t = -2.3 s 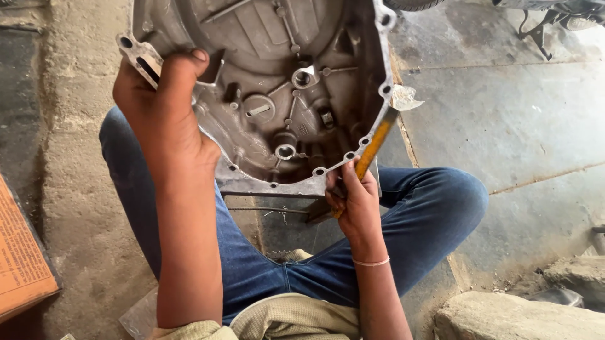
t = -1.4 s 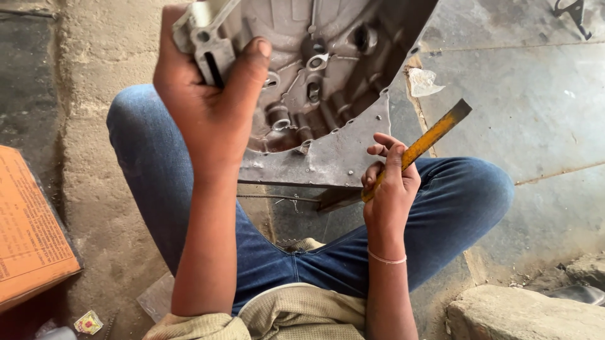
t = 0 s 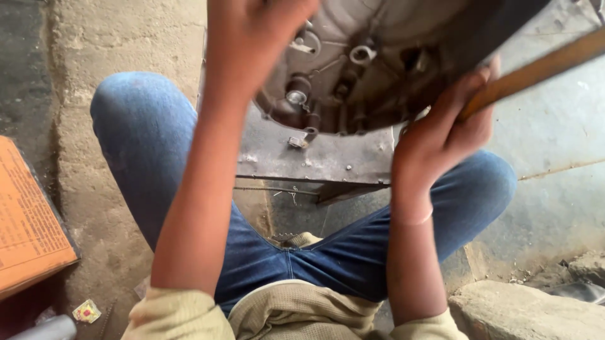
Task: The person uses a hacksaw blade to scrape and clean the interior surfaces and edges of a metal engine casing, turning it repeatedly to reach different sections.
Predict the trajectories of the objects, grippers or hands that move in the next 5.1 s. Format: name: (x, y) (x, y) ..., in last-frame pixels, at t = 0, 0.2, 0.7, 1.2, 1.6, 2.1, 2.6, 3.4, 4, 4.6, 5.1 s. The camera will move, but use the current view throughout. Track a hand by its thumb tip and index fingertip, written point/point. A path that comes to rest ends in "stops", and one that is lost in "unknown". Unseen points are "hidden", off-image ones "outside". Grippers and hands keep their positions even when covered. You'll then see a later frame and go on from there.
silver metal engine casing: (373, 47) (365, 39) (345, 44) (388, 45) (397, 44) (380, 52) (381, 47) (400, 48) (395, 50) (402, 48) (410, 54)
yellow hacksaw blade: (525, 77) (503, 45) (499, 56) (509, 71) (508, 84) (508, 76) (494, 81) outside (594, 11) (557, 16) (574, 26)
left hand: outside (319, 46)/(292, 32) (295, 46)/(265, 51) (351, 39)/(322, 18) (365, 22)/outside (343, 23)/(320, 2) (339, 26)/outside (332, 43)/(305, 21) (312, 129)/(297, 99) (309, 128)/(305, 118) (321, 130)/(319, 123)
right hand: (477, 73)/(470, 46) (474, 41)/(451, 17) (458, 57)/(437, 27) (478, 67)/(450, 50) (477, 73)/(457, 49) (469, 71)/(458, 44) (460, 74)/(463, 45) outside outside/(548, 2) (549, 10)/(556, 12) (549, 22)/(567, 11)

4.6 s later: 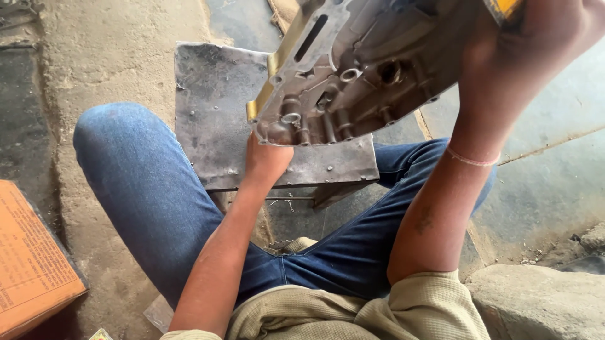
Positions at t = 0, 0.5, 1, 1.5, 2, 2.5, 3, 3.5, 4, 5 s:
silver metal engine casing: (364, 52) (372, 57) (363, 71) (367, 72) (366, 75) (362, 77) (357, 79) (354, 81) (355, 86) (356, 87)
yellow hacksaw blade: (506, 8) (523, 16) (498, 24) (513, 26) (479, 31) (479, 30) (506, 30) (502, 35) (492, 41) (514, 47)
left hand: (289, 137)/(285, 127) (301, 137)/(299, 131) (302, 143)/(297, 124) (279, 131)/(294, 121) (276, 128)/(292, 121) (273, 108)/(280, 99) (282, 108)/(278, 113) (270, 121)/(275, 114) (275, 119)/(275, 117) (277, 122)/(291, 118)
right hand: (498, 2)/(503, 4) (500, 14)/(514, 2) (491, 22)/(498, 3) (489, 22)/(505, 6) (478, 30)/(489, 17) (466, 36)/(471, 12) (474, 23)/(469, 16) (474, 27)/(469, 17) (468, 28)/(467, 20) (484, 39)/(472, 52)

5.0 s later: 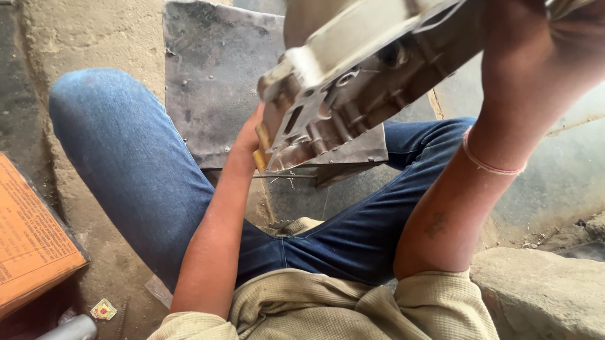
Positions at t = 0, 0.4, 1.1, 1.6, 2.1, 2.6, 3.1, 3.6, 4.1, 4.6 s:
silver metal engine casing: (364, 57) (364, 63) (339, 66) (342, 67) (338, 51) (354, 30) (342, 34) (351, 40) (351, 50) (328, 37)
yellow hacksaw blade: (560, 7) (531, 5) (478, 3) outside outside (525, 5) (463, 156) (386, 105) (380, 98) (382, 96)
left hand: (275, 95)/(291, 91) (280, 98)/(292, 83) (252, 79)/(278, 88) (221, 33)/(271, 59) (306, 99)/outside (306, 44)/outside (295, 49)/outside (303, 57)/(289, 2) (279, 50)/(261, 33) (261, 45)/(238, 29)
right hand: outside/(506, 13) outside/(506, 22) outside/(459, 3) outside/(448, 8) outside outside (454, 138)/(414, 143) (377, 122)/(367, 118) (380, 126)/(381, 100) (390, 134)/(391, 92)

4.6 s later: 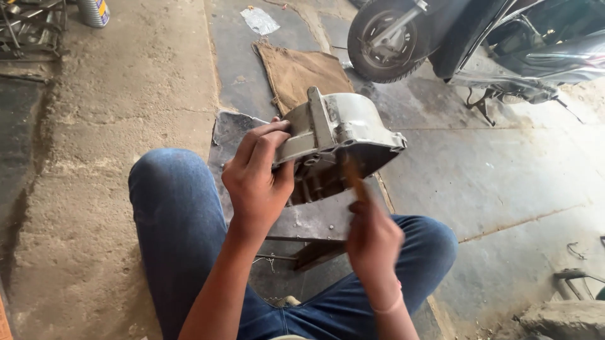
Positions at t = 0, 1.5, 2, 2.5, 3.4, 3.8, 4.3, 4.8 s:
silver metal engine casing: (336, 146) (334, 150) (331, 146) (337, 145) (331, 139) (328, 142) (328, 137) (339, 122)
yellow hacksaw blade: (357, 184) (331, 186) (329, 185) (332, 184) (378, 184) (371, 192) (346, 203) (348, 197)
left hand: (292, 144)/(286, 135) (293, 145)/(287, 135) (291, 143)/(283, 132) (294, 141)/(286, 133) (289, 135)/(279, 128) (291, 136)/(283, 129) (288, 132)/(281, 127) (307, 137)/(297, 130)
right hand: (363, 211)/(364, 182) (351, 211)/(351, 179) (350, 209)/(349, 176) (352, 212)/(351, 177) (379, 209)/(387, 182) (372, 213)/(379, 190) (350, 219)/(354, 198) (346, 218)/(352, 197)

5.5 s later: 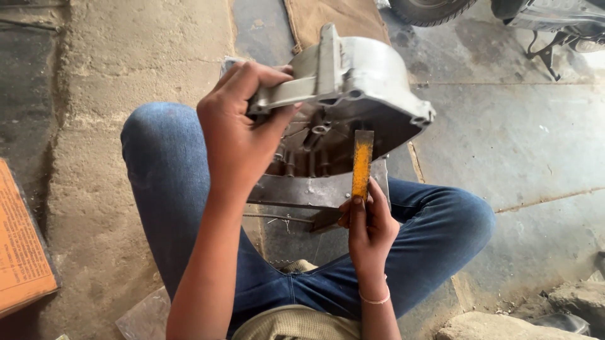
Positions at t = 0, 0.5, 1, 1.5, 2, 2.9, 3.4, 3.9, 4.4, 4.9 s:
silver metal engine casing: (340, 106) (362, 116) (385, 141) (373, 126) (351, 106) (274, 87) (338, 98) (368, 108) (327, 96) (315, 97)
yellow hacksaw blade: (360, 177) (352, 173) (352, 179) (346, 183) (356, 180) (357, 175) (345, 179) (351, 179) stops
left hand: (304, 93)/(292, 87) (333, 110)/(319, 100) (346, 138)/(345, 118) (329, 112)/(328, 101) (296, 97)/(296, 78) (206, 63)/(199, 58) (289, 75)/(290, 66) (337, 92)/(333, 84) (270, 79)/(267, 65) (260, 71)/(256, 54)
right hand: (357, 198)/(364, 175) (355, 201)/(361, 175) (354, 206)/(356, 181) (350, 205)/(355, 184) (354, 205)/(363, 185) (354, 203)/(365, 181) (350, 204)/(356, 184) (352, 203)/(360, 184) stops

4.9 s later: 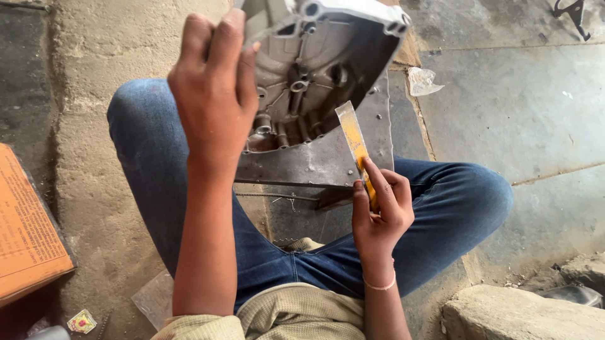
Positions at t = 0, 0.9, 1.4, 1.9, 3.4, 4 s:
silver metal engine casing: (312, 64) (317, 71) (256, 59) (272, 73) (297, 67) (296, 67)
yellow hacksaw blade: (358, 153) (365, 151) (393, 157) (414, 203) (414, 167) (405, 170)
left hand: (251, 38)/(244, 17) (257, 35)/(249, 24) (169, 28)/(174, 57) (187, 32)/(200, 24) (186, 29)/(199, 46) (189, 32)/(204, 51)
right hand: (360, 181)/(369, 160) (363, 180)/(374, 158) (364, 175)/(366, 162) (355, 189)/(378, 164) (384, 164)/(385, 153) (366, 169)/(376, 171)

